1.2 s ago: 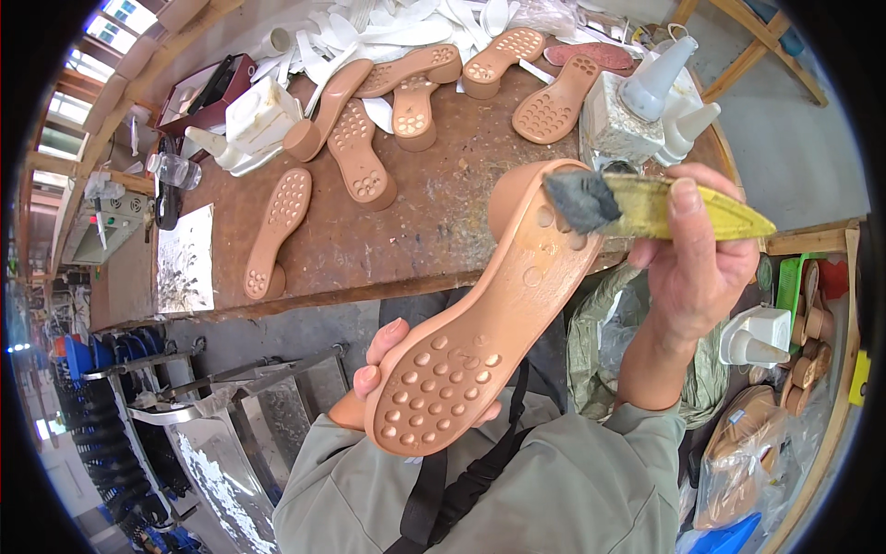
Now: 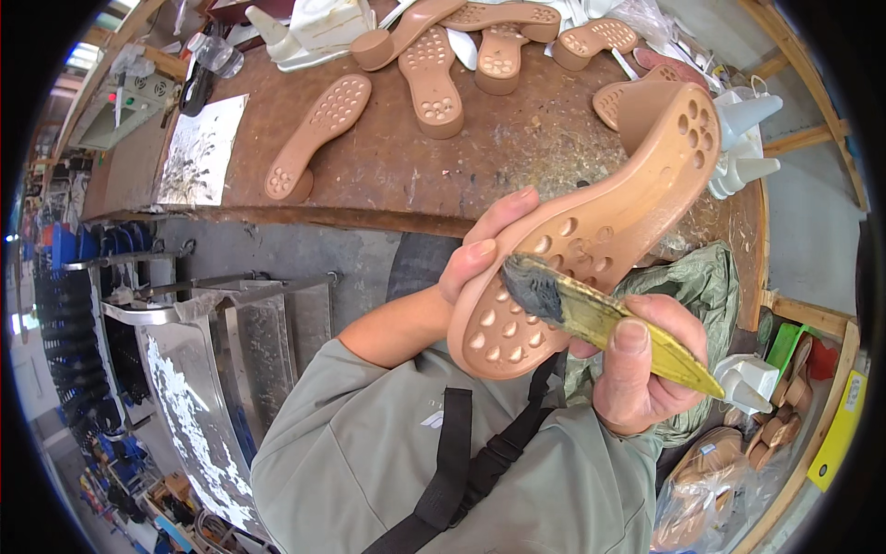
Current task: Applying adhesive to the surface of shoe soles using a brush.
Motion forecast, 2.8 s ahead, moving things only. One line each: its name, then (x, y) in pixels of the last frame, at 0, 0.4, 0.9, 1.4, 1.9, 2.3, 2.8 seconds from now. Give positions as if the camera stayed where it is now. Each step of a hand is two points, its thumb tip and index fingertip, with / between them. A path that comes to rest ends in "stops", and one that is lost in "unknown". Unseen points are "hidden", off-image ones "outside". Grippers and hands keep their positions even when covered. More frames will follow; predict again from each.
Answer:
tan heeled shoe sole: (595, 238) (597, 239) (606, 243) (610, 285) (609, 303) (605, 302) (539, 242)
yellow-handled glue brush: (609, 321) (655, 277) (597, 348) (600, 369) (608, 385) (624, 377) (657, 206)
left hand: (471, 244)/(547, 190) (484, 227)/(573, 190) (511, 219)/(579, 187) (572, 374)/(558, 232) (546, 398)/(595, 251) (540, 382)/(603, 234) (423, 176)/(549, 140)
right hand: (609, 322)/(636, 296) (678, 277)/(684, 244) (600, 349)/(627, 321) (586, 381)/(619, 350) (587, 397)/(608, 373) (611, 382)/(626, 359) (670, 205)/(673, 177)

